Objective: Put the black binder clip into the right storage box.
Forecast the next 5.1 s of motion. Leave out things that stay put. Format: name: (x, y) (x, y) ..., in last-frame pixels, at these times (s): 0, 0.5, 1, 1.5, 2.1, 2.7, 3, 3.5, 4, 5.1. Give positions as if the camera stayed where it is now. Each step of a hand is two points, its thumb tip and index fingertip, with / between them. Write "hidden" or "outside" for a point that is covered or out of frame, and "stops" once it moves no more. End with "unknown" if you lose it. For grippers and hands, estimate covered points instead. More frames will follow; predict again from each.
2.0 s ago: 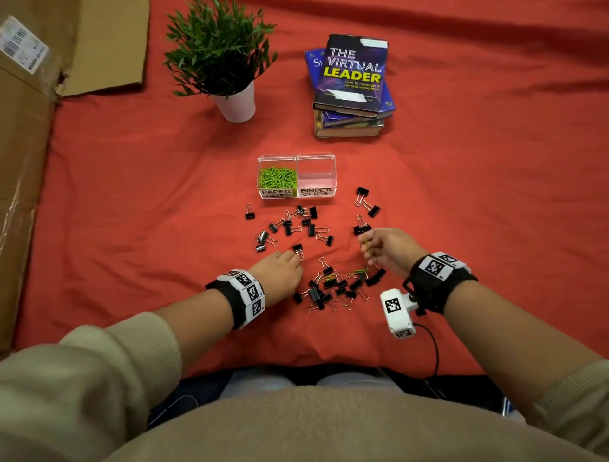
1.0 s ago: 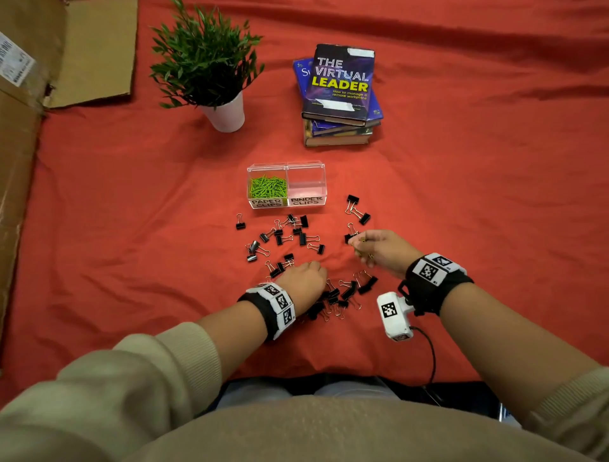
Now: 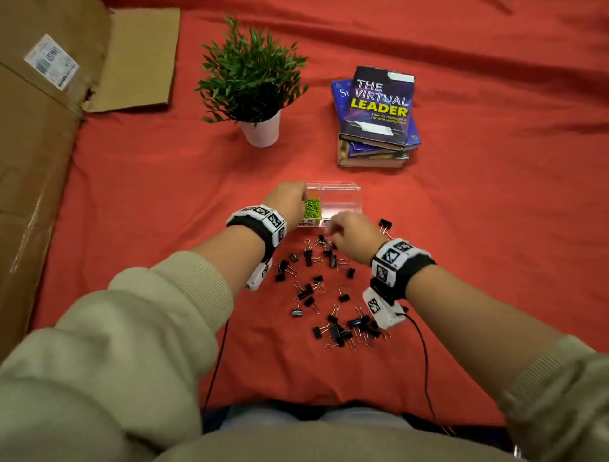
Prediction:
bunch of black binder clips: hidden hidden (346, 232) (343, 209) (343, 209) (343, 209) (343, 209) hidden hidden hidden
bunch of black binder clips: hidden hidden hidden hidden (378, 263) (371, 277) (373, 230) (341, 209) (341, 209) hidden
left hand: (297, 202)/(306, 200) (282, 279)/(303, 254) (287, 278)/(288, 263) (308, 247)/(309, 243) (359, 238)/(360, 229) (344, 299)/(346, 282) (336, 294)/(337, 290) (335, 296)/(334, 291) (329, 296)/(336, 291) (330, 223)/(336, 218)
right hand: (339, 234)/(326, 234) (336, 266)/(321, 256) (341, 224)/(343, 224) (352, 199)/(347, 195) (377, 273)/(372, 244) (376, 290)/(367, 274) (368, 240)/(375, 220) (359, 214)/(349, 197) (390, 326)/(377, 294) (355, 218)/(349, 210)

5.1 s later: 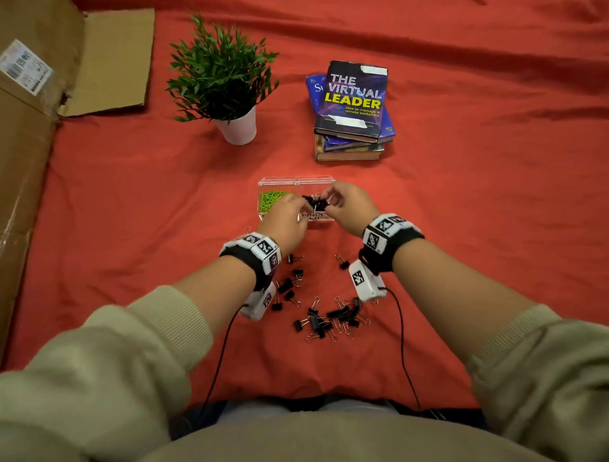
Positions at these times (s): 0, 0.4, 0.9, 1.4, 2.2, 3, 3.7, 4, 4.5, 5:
black binder clip: (291, 258) (291, 258) (291, 258) (291, 258) (291, 258) (291, 258) (287, 260) (303, 250) (317, 196) hidden
left hand: (305, 217)/(311, 211) (303, 284)/(305, 267) (296, 278)/(296, 270) (290, 289)/(292, 272) (298, 250)/(301, 244) (293, 295)/(300, 285) (281, 292)/(276, 283) (278, 288)/(274, 279) (280, 290)/(277, 282) (314, 197)/(309, 191)
right hand: (329, 211)/(323, 203) (341, 263)/(337, 257) (323, 323)/(313, 310) (321, 313)/(317, 304) (334, 230)/(326, 228) (334, 291)/(333, 284) (289, 265)/(288, 253) (299, 255)/(300, 256) (314, 201)/(314, 193) (377, 296)/(366, 287)

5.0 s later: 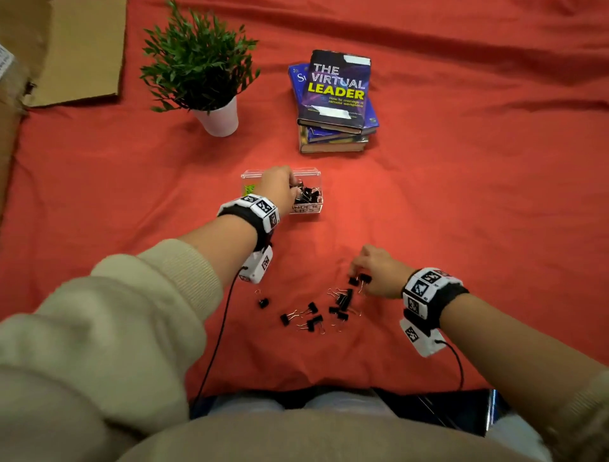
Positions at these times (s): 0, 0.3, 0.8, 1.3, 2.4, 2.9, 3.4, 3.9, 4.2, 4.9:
black binder clip: (364, 278) (362, 280) (350, 287) (350, 296) hidden hidden hidden hidden hidden hidden
left hand: (298, 189)/(294, 184) (313, 260)/(315, 249) (318, 324)/(320, 300) (314, 315)/(312, 304) (297, 189)/(294, 187) (326, 270)/(328, 260) (316, 322)/(325, 310) (317, 305)/(318, 293) (316, 298)/(315, 286) (307, 302)/(308, 299)
right hand: (363, 287)/(353, 279) (360, 288)/(354, 281) (345, 307)/(338, 277) (342, 308)/(343, 298) (332, 214)/(319, 213) (353, 311)/(338, 297) (357, 301)/(348, 287) (369, 273)/(364, 268) (355, 291)/(346, 280) (350, 303)/(340, 294)

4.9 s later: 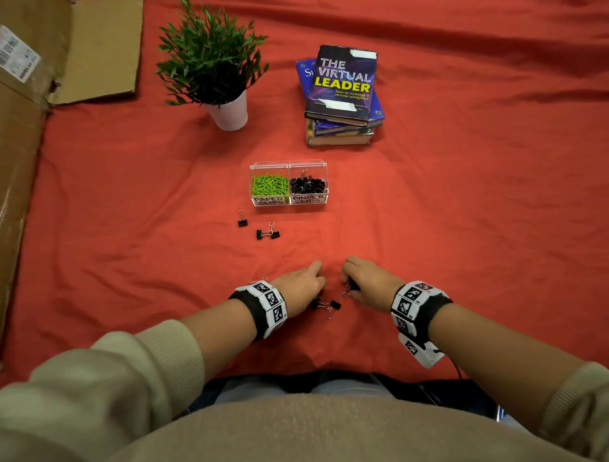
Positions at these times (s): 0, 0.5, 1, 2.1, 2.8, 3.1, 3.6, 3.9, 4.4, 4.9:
black binder clip: (260, 234) (260, 234) (260, 234) (260, 234) (260, 234) (260, 234) (260, 234) (260, 234) (260, 234) (289, 244)
black binder clip: (351, 287) (350, 284) (353, 286) (357, 230) hidden hidden hidden hidden hidden hidden
black binder clip: (335, 306) (335, 306) (335, 306) (335, 306) (335, 306) (332, 307) (328, 308) (323, 222) hidden hidden
black binder clip: (315, 304) (315, 304) (315, 304) (315, 304) (315, 304) (317, 289) hidden hidden hidden hidden
black binder clip: (291, 304) (291, 304) (291, 304) (291, 304) (289, 297) (274, 282) (276, 294) (277, 296) (237, 249) (308, 175)
left hand: (312, 288)/(313, 285) (303, 286)/(312, 282) (305, 287)/(312, 281) (307, 231)/(304, 224) (289, 305)/(291, 292) (272, 286)/(275, 283) (270, 292)/(275, 285) (274, 291)/(273, 286) (243, 252)/(245, 251) (304, 178)/(309, 178)
right hand: (354, 290)/(345, 280) (355, 282)/(353, 280) (363, 288)/(353, 282) (349, 238)/(354, 238) (313, 269)/(310, 266) (325, 298)/(321, 294) (341, 310)/(331, 309) (320, 230)/(321, 229) (274, 230)/(275, 228) (296, 249)/(302, 246)

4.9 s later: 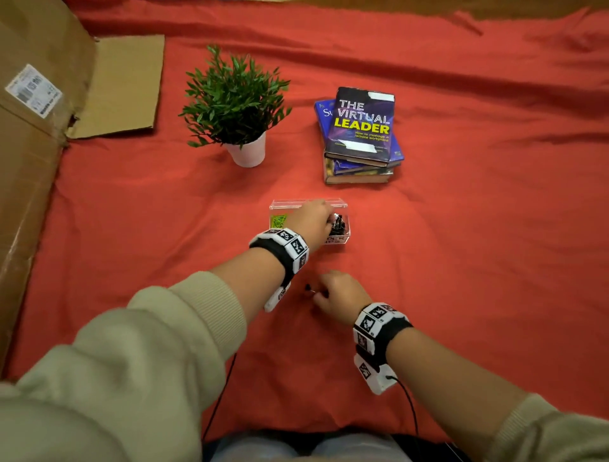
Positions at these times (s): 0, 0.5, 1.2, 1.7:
left hand: (327, 222)/(331, 220) (257, 255)/(257, 247) (291, 269)/(291, 263) (322, 223)/(320, 222)
right hand: (317, 294)/(323, 291) (344, 222)/(347, 228) (333, 276)/(331, 270) (337, 226)/(335, 222)

